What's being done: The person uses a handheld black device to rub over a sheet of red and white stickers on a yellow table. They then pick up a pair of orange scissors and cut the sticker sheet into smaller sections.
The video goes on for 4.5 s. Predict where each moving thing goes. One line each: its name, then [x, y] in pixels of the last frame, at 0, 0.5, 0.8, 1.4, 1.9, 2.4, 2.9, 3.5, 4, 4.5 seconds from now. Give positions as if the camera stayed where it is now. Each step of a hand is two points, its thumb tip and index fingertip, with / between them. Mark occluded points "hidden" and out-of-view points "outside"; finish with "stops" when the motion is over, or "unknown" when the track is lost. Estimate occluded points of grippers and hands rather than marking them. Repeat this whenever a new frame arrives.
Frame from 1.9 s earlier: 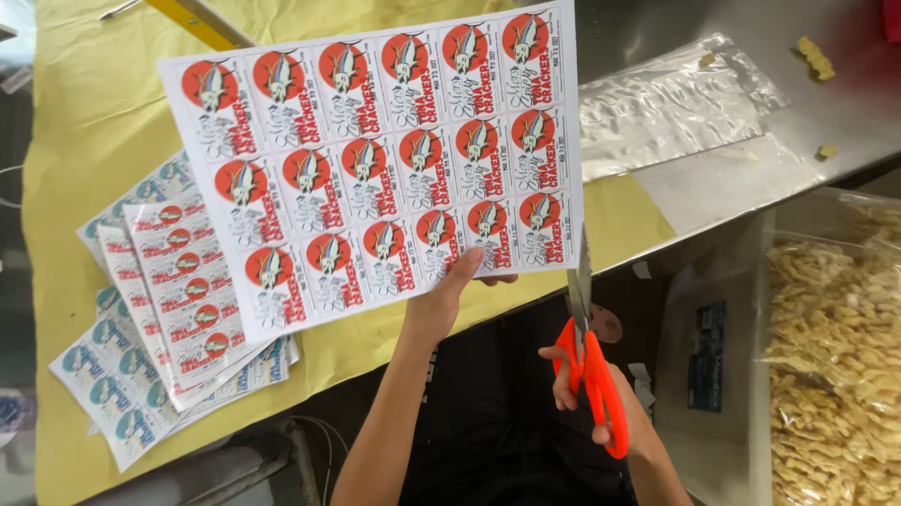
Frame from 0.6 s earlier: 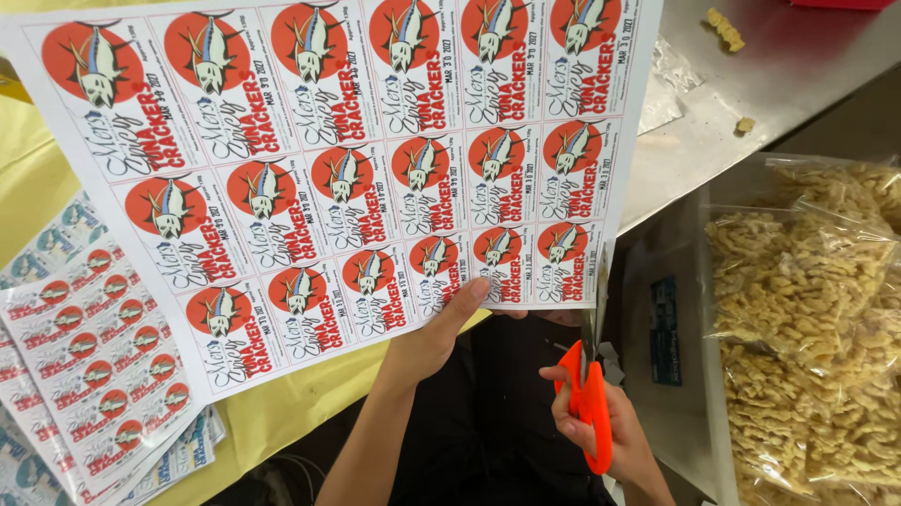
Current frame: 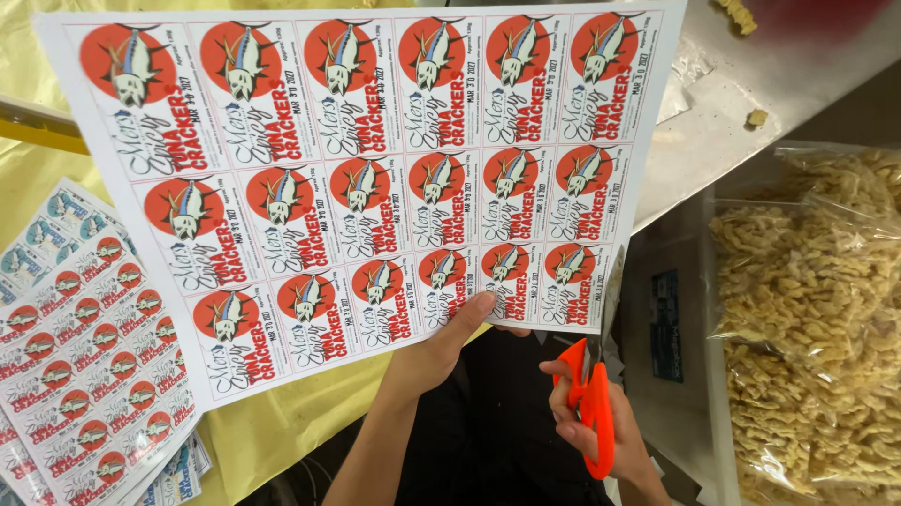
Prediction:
red and white tuna cracker sticker sheet: [394, 193] [417, 217] [422, 210] [452, 236] [470, 249] [493, 260] [366, 124] [441, 80] [466, 91] [466, 96]
orange-handled scissors: [591, 365] [602, 371] [598, 370] [614, 380] [624, 384] [643, 385] [696, 340] [596, 355] stops
left hand: [491, 297]/[495, 269] [501, 316]/[505, 289] [503, 315]/[508, 292] [517, 334]/[523, 316] [521, 348]/[522, 317] [530, 362]/[531, 326] [397, 248]/[392, 213] [382, 208]/[389, 212] [387, 223]/[393, 224] [387, 225]/[392, 227]
right hand: [560, 425]/[547, 367] [565, 418]/[554, 356] [560, 399]/[556, 356] [565, 391]/[568, 357] [579, 384]/[587, 344] [588, 388]/[607, 344] [699, 401]/[631, 336] [618, 468]/[557, 356] [626, 468]/[562, 346] [628, 476]/[579, 345]

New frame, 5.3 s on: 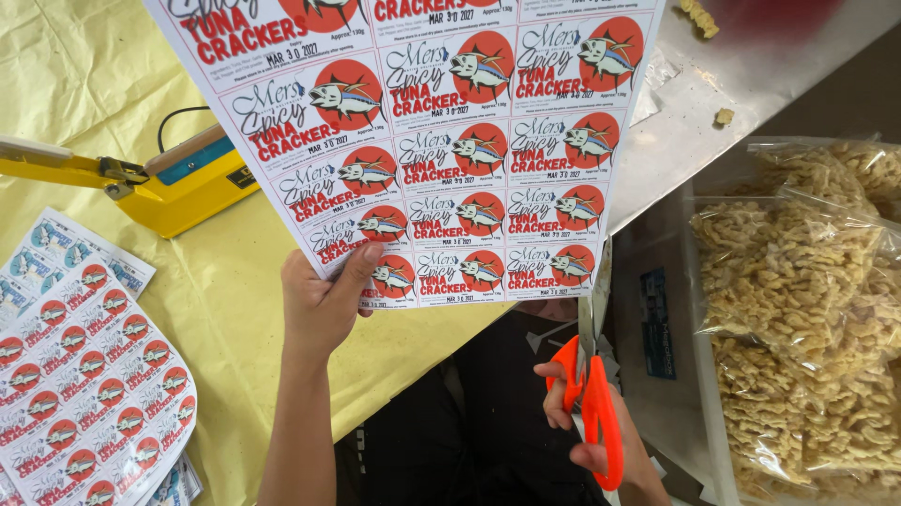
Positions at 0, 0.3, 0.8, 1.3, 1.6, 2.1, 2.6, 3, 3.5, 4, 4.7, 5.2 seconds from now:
red and white tuna cracker sticker sheet: [450, 119] [452, 121] [448, 122] [458, 137] [459, 138] [486, 171] [510, 190] [530, 211] [533, 211] [537, 235] [533, 266] [539, 283]
orange-handled scissors: [588, 360] [584, 362] [590, 368] [587, 368] [584, 367] [593, 369] [610, 383] [623, 374] [623, 384] [634, 368] [633, 364] [642, 354]
left hand: [375, 245]/[378, 244] [374, 247]/[379, 247] [376, 247]/[385, 250] [379, 252]/[385, 251] [378, 253]/[385, 252] [396, 273]/[404, 271] [414, 283]/[420, 290] [426, 295]/[429, 302] [430, 301]/[434, 308] [433, 315]/[436, 325] [428, 331]/[435, 342] [431, 338]/[433, 349]
right hand: [580, 447]/[542, 365] [554, 428]/[539, 372] [591, 457]/[541, 365] [562, 449]/[539, 370] [555, 437]/[538, 375] [559, 434]/[546, 367] [564, 425]/[560, 398] [564, 412]/[565, 371] [569, 410]/[572, 366] [610, 410]/[604, 333] [571, 396]/[595, 342] [586, 387]/[617, 327]

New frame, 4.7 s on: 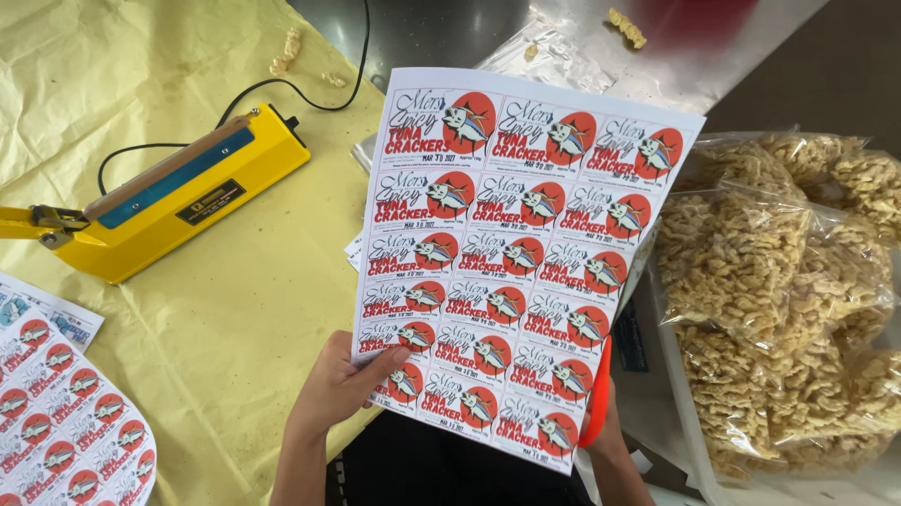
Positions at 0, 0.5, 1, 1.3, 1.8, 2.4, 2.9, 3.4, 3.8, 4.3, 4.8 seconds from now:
red and white tuna cracker sticker sheet: [500, 274] [508, 289] [505, 305] [504, 319] [477, 333] [476, 339] [339, 235] [328, 232] stops
orange-handled scissors: [605, 358] [613, 347] [628, 337] [639, 327] [675, 322] [703, 309] [661, 344] [546, 352] [553, 356] [552, 359] [550, 367]
left hand: [403, 350]/[411, 359] [406, 356]/[410, 367] [412, 363]/[416, 371] [407, 372]/[409, 380] [371, 384]/[374, 388] [516, 409]/[508, 361] [438, 292]/[435, 275] [434, 301]/[445, 289] [434, 302]/[448, 293] stops
right hand: [551, 396]/[568, 340] [564, 386]/[588, 323] [573, 374]/[604, 316] [594, 375]/[616, 318] [635, 381]/[622, 319] [614, 323]/[637, 301] [646, 413]/[591, 343] [585, 447]/[518, 369] [600, 462]/[520, 374] [597, 463]/[519, 373] [544, 442]/[517, 387]

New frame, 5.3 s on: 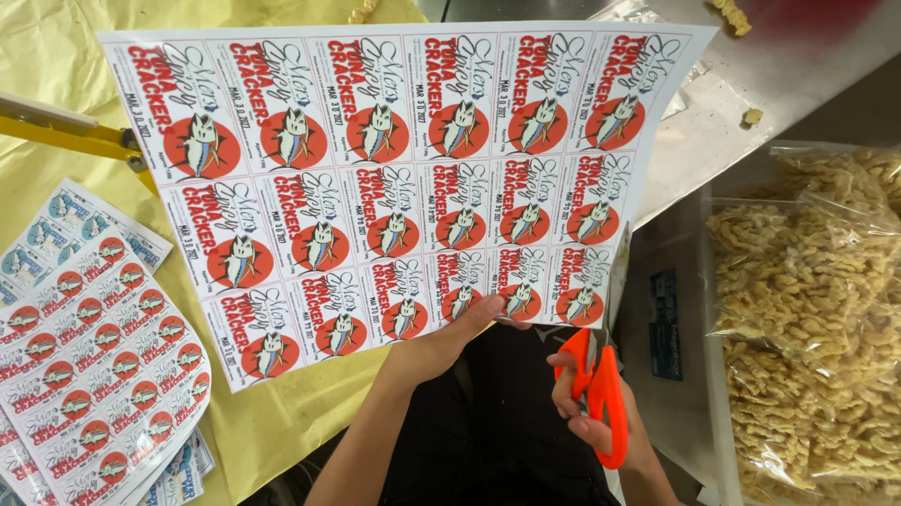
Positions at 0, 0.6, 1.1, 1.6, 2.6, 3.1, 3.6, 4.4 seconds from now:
red and white tuna cracker sticker sheet: [418, 208] [447, 226] [465, 242] [471, 247] [505, 270] [358, 121] [387, 87] [393, 91]
orange-handled scissors: [598, 351] [613, 355] [626, 351] [626, 353] [651, 367] [638, 336] [563, 338] [569, 341]
left hand: [502, 302]/[516, 311] [507, 320]/[516, 318] [511, 338]/[518, 321] [512, 347]/[518, 330] [523, 377]/[529, 361] [411, 237]/[384, 191] [330, 172]/[331, 159] [339, 212]/[337, 196]
right hand: [573, 420]/[553, 356] [571, 413]/[560, 352] [576, 405]/[575, 351] [574, 397]/[584, 340] [601, 388]/[625, 328] [638, 386]/[585, 346] [562, 425]/[534, 354] [604, 445]/[534, 356]

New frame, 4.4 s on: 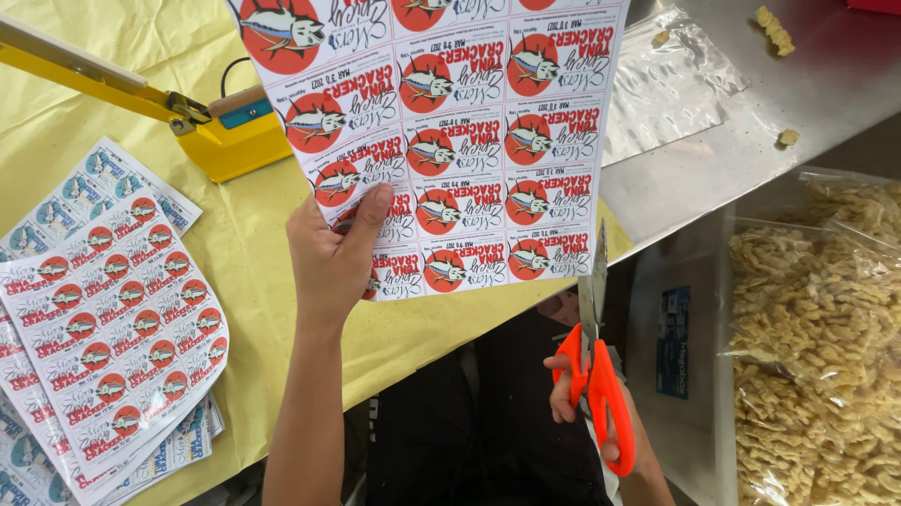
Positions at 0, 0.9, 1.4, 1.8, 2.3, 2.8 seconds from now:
red and white tuna cracker sticker sheet: [453, 77] [451, 81] [449, 83] [448, 87] [449, 88] [476, 127]
left hand: [386, 191]/[384, 176] [382, 196]/[382, 181] [382, 198]/[381, 182] [380, 198]/[382, 184] [380, 199]/[380, 186] [397, 224]/[401, 210]
right hand: [620, 452]/[552, 358] [628, 464]/[552, 358] [627, 459]/[551, 358] [595, 453]/[548, 362] [554, 416]/[546, 369] [558, 424]/[547, 366]

